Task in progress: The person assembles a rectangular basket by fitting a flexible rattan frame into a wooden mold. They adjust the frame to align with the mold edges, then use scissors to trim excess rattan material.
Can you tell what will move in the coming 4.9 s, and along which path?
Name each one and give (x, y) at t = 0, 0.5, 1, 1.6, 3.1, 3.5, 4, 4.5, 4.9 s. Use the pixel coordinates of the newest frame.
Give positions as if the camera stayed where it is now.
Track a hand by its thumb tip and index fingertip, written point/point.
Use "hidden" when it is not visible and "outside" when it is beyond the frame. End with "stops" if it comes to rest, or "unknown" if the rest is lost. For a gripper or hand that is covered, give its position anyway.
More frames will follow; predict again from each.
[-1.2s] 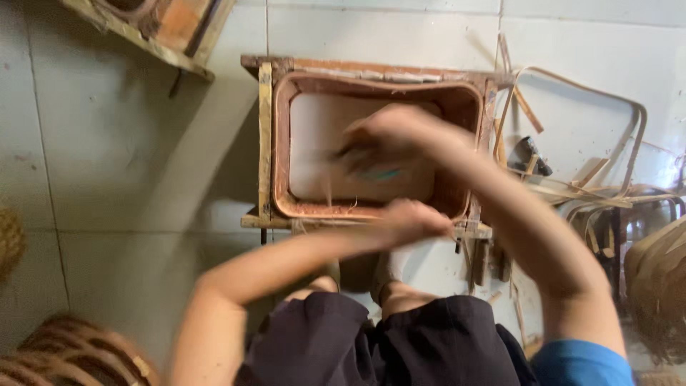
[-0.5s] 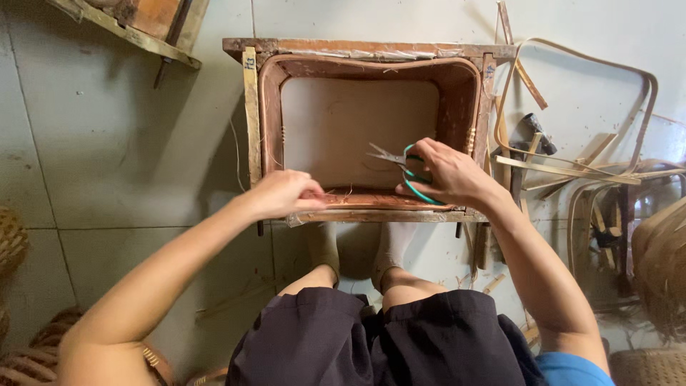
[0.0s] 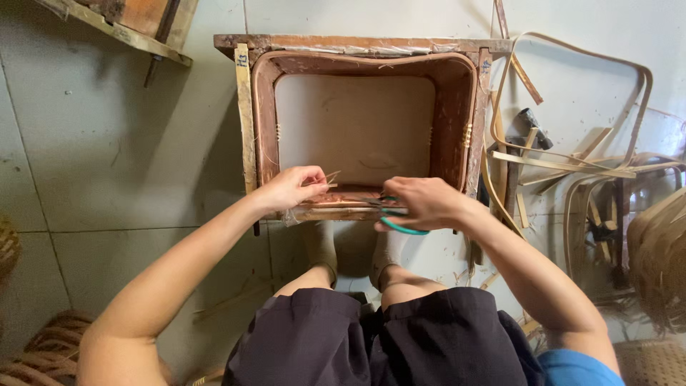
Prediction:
teal-handled scissors: (390, 212) (371, 206) (376, 213) (350, 202) (307, 160) (294, 152) (324, 164) (478, 249) (480, 244)
thin rattan strand: hidden hidden hidden hidden (264, 144) (260, 120) hidden hidden hidden
left hand: (326, 189)/(322, 188) (314, 170)/(311, 172) (324, 174)/(317, 178) (295, 145)/(291, 141) (250, 147)/(239, 140) (252, 132)/(239, 133) (239, 94)/(228, 103) outside (417, 164)/(425, 150)
right hand: (378, 229)/(397, 202) (357, 212)/(367, 197) (363, 224)/(379, 200) (338, 206)/(347, 189) (305, 167)/(320, 145) (292, 161)/(307, 138) (314, 170)/(332, 157) (476, 216)/(457, 222) (468, 246)/(482, 241)

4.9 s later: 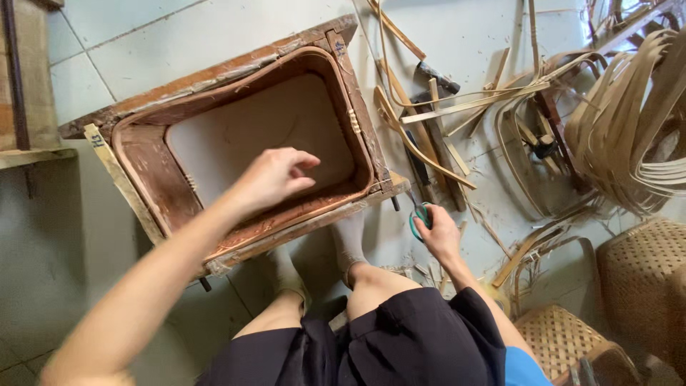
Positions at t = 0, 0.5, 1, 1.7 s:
teal-handled scissors: (419, 216) (411, 217) (406, 215) (395, 219)
left hand: (313, 178)/(314, 161) (319, 62)/(322, 71) (313, 71)/(314, 73) (236, 105)/(227, 96)
right hand: (417, 218)/(427, 207) (408, 218)/(419, 208) (409, 217)/(416, 205) (294, 82)/(277, 45)

